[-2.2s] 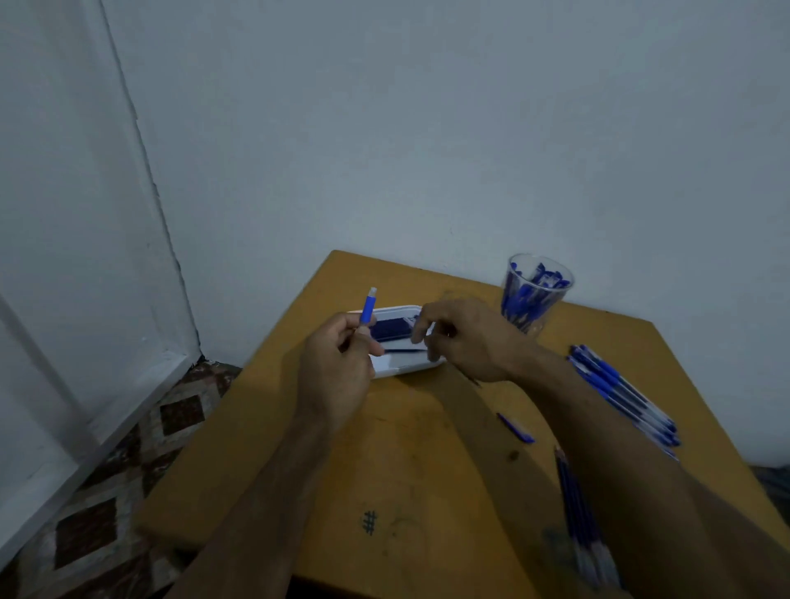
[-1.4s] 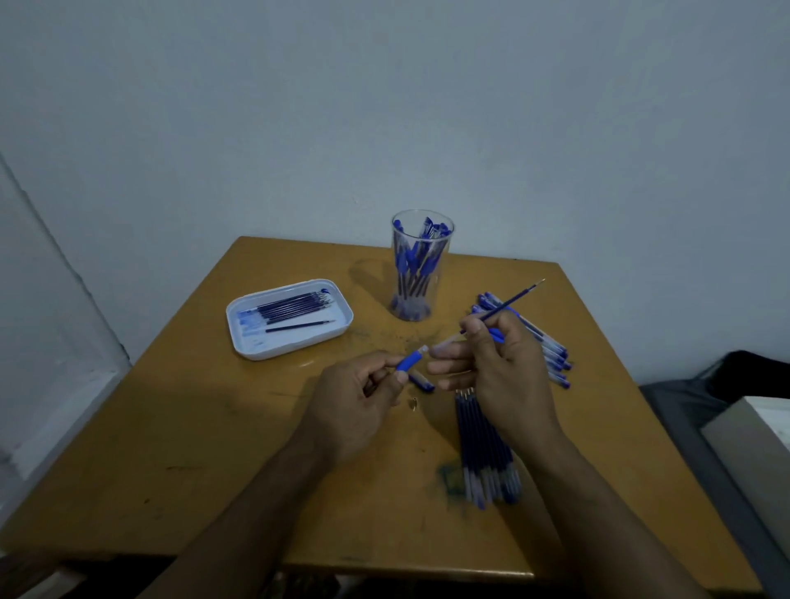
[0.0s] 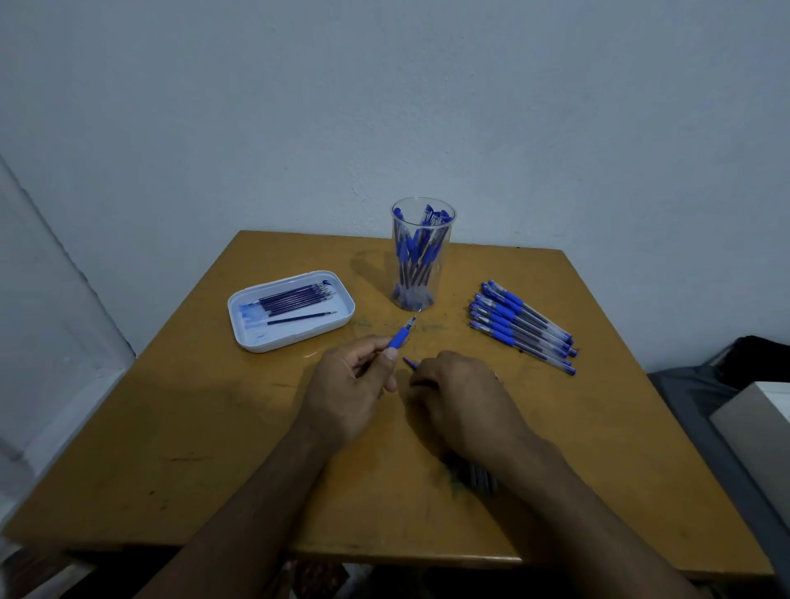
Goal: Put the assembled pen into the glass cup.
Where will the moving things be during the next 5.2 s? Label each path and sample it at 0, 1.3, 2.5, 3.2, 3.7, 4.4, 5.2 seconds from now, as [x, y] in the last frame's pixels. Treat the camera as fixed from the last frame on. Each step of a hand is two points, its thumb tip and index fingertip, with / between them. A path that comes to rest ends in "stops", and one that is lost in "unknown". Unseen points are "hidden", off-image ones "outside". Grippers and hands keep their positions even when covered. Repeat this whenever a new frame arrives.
clear pen with blue grip: [394, 345] [413, 366] [409, 363] [399, 348] [415, 361] [415, 359] [457, 275]
blue pen cap: [411, 364] [411, 364] [411, 364] [436, 344] [461, 335] [446, 341] [486, 239]
small metal pen tip: hidden [441, 352] [435, 351] [423, 327] [444, 344] hidden hidden
left hand: [391, 350]/[403, 338] [412, 372]/[425, 356] [407, 367]/[416, 350] [398, 356]/[405, 341] [414, 370]/[418, 343] [407, 369]/[416, 342] [402, 348]/[402, 309]
right hand: [417, 382]/[408, 378] [446, 327]/[448, 359] [436, 334]/[431, 331] [433, 340]/[428, 337] [462, 331]/[461, 317] [446, 343]/[453, 325] [471, 254]/[491, 214]

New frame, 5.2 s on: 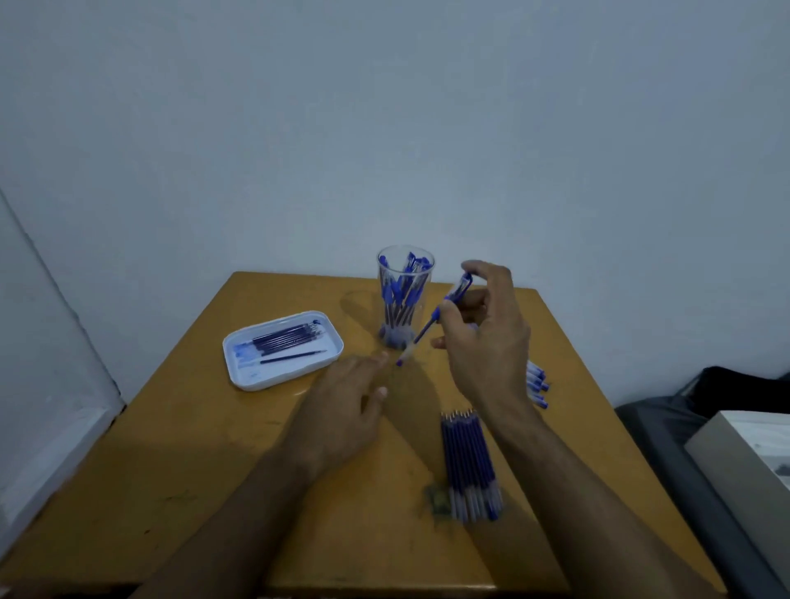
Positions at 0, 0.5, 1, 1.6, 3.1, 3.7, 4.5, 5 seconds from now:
clear pen with blue grip: [434, 319] [427, 229] [407, 287] hidden hidden hidden hidden hidden
clear pen with blue grip: hidden hidden hidden hidden [389, 412] [378, 400] [370, 401] [386, 412]
blue pen cap: [459, 288] [442, 199] hidden hidden hidden hidden hidden hidden
blue pen cap: hidden hidden hidden hidden [411, 392] [425, 369] [392, 400] [392, 400]
small metal pen tip: hidden hidden hidden hidden hidden [395, 387] [394, 385] [410, 403]
left hand: [387, 385]/[387, 348] [389, 389]/[390, 356] [390, 388]/[389, 359] [390, 389]/[389, 360] [392, 410]/[399, 432] [382, 397]/[398, 402] [375, 410]/[378, 393] [390, 418]/[393, 400]
right hand: [447, 301]/[462, 266] [438, 217]/[442, 185] [421, 253]/[415, 255] [474, 363]/[474, 364] [401, 396]/[408, 391] [419, 367]/[425, 368] [417, 385]/[404, 382] [406, 380]/[412, 408]

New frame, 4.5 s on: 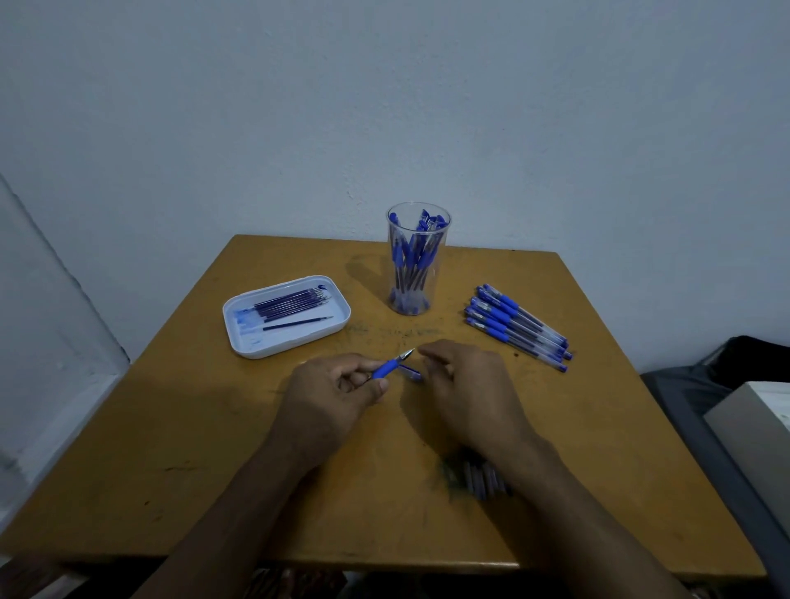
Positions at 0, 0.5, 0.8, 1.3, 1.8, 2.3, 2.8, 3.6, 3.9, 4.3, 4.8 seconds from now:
clear pen with blue grip: [380, 372] [398, 383] [400, 386] [402, 387] [402, 384] [403, 383] [402, 382] [382, 355] [386, 359] [399, 368] [387, 370]
blue ink refill: hidden hidden hidden hidden hidden hidden hidden hidden hidden [425, 349] [502, 323]
small metal pen tip: [406, 354] [424, 374] hidden hidden hidden [429, 369] [426, 372] [420, 388] [418, 394] [415, 401] [415, 401]
left hand: [385, 380]/[388, 363] [401, 390]/[405, 371] [403, 392]/[408, 374] [401, 391]/[409, 382] [402, 389]/[409, 380] [401, 387]/[408, 378] [402, 387]/[408, 376] [381, 360]/[385, 357] [386, 365]/[391, 362] [397, 376]/[403, 371] [387, 374]/[391, 374]
right hand: [430, 355]/[416, 351] [419, 349]/[425, 379] [420, 355]/[427, 381] [423, 363]/[428, 382] [422, 355]/[427, 382] [428, 374]/[419, 359] [427, 357]/[429, 371] [414, 398]/[412, 387] [416, 392]/[417, 385] [424, 342]/[412, 349] [500, 318]/[491, 304]

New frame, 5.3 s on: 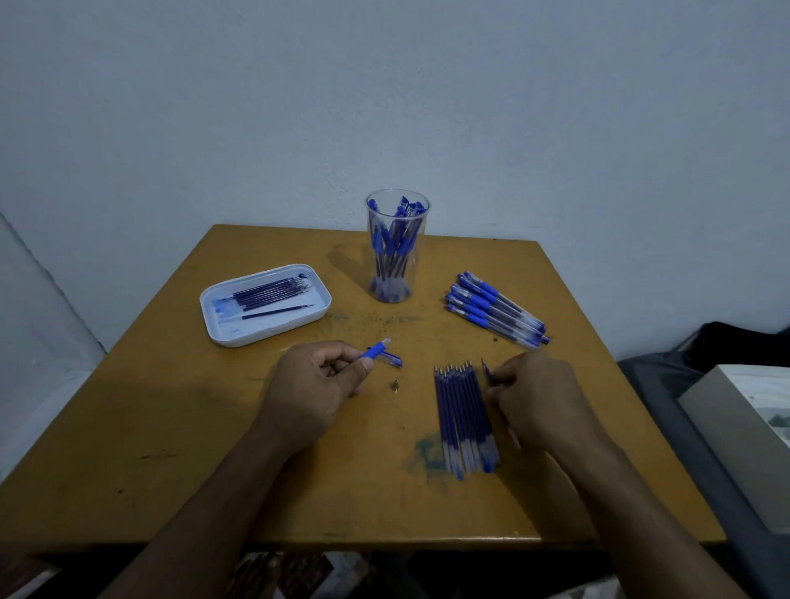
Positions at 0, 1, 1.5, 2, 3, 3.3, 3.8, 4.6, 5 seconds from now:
clear pen with blue grip: [369, 354] [350, 340] [157, 292] [150, 286] [382, 338] [387, 345] [389, 351] [363, 327] [385, 352]
blue ink refill: [499, 400] [482, 412] [493, 426] stops
blue ink refill: [275, 311] [275, 311] [275, 311] [259, 311] [448, 307] [463, 296] [458, 304] hidden hidden
small metal pen tip: [394, 385] [394, 385] [394, 385] [394, 385] [394, 385] [394, 385] [394, 385] [416, 344] [429, 321]
left hand: [368, 358]/[373, 358] [349, 342]/[351, 343] [160, 292]/[168, 299] [149, 287]/[162, 294] [379, 343]/[391, 333] [384, 350]/[395, 341] [384, 356]/[395, 344] [357, 330]/[373, 330] [383, 357]/[391, 344]
right hand: [492, 381]/[485, 387] [466, 368]/[468, 378] [276, 304]/[270, 298] [277, 304]/[268, 299] [445, 306]/[433, 311] [462, 293]/[449, 299] [451, 304]/[438, 311] [397, 384]/[388, 377] [434, 322]/[427, 316]

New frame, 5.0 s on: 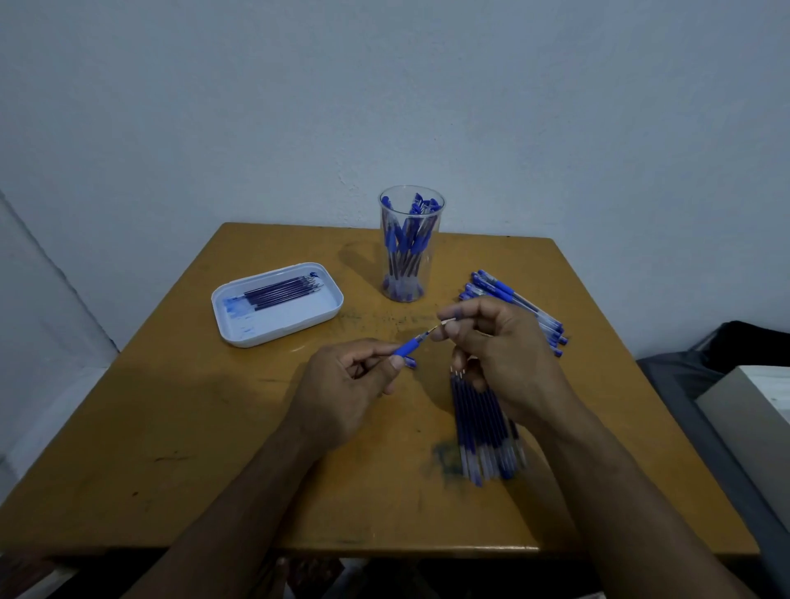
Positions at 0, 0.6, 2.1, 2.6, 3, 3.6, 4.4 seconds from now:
clear pen with blue grip: [400, 353] [405, 357] [405, 360] [396, 348] [363, 325] [384, 339] [404, 348]
blue pen cap: [407, 362] [407, 362] [407, 362] [407, 362] [393, 358] [431, 317] [433, 324]
small metal pen tip: [446, 322] [432, 340] [430, 349] [425, 328] [380, 298] [406, 316] hidden
left hand: [398, 359]/[406, 345] [401, 364]/[412, 348] [404, 368]/[407, 344] [395, 356]/[398, 332] [361, 330]/[361, 308] [379, 348]/[385, 324] [394, 363]/[403, 334]
right hand: [451, 323]/[444, 316] [435, 321]/[443, 359] [430, 341]/[429, 349] [421, 331]/[424, 320] [401, 362]/[402, 351] [436, 322]/[429, 310] [438, 322]/[445, 312]

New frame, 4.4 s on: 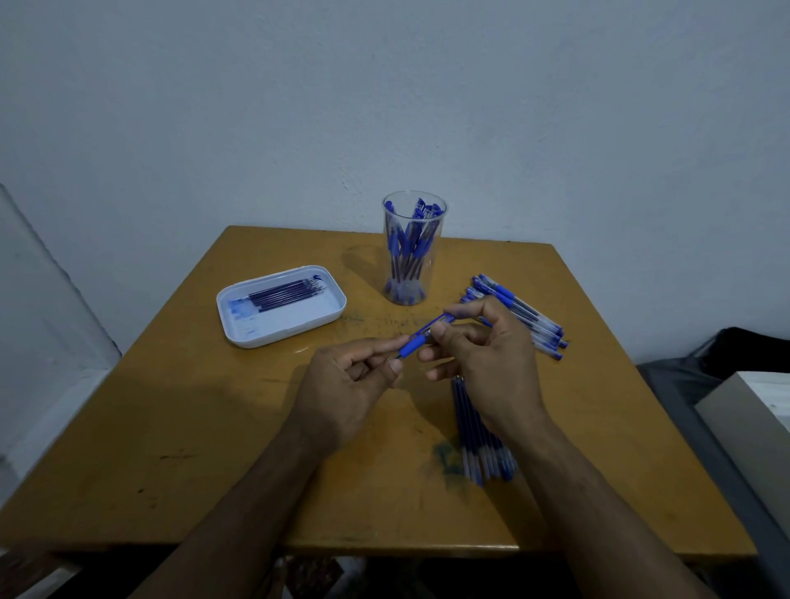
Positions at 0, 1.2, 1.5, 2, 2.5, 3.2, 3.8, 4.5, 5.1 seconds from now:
clear pen with blue grip: [406, 350] [443, 325] [466, 197] [425, 185] [407, 242] hidden hidden hidden hidden
clear pen with blue grip: hidden hidden hidden hidden hidden hidden hidden [508, 307] [419, 373]
blue pen cap: [436, 325] [468, 301] [501, 158] [438, 144] hidden hidden hidden hidden hidden
left hand: [397, 364]/[406, 336] [394, 364]/[400, 320] [405, 341]/[398, 299] [401, 346]/[394, 313] [401, 344]/[395, 311] [401, 345]/[394, 316] [401, 345]/[394, 316] [402, 345]/[395, 315] [395, 336]/[404, 325]
right hand: [440, 324]/[447, 314] [460, 306]/[473, 284] [500, 166]/[515, 138] [442, 157]/[440, 137] [422, 212]/[418, 228] [495, 302]/[497, 303] [492, 305]/[494, 294] [491, 309]/[494, 303] [420, 326]/[418, 314]

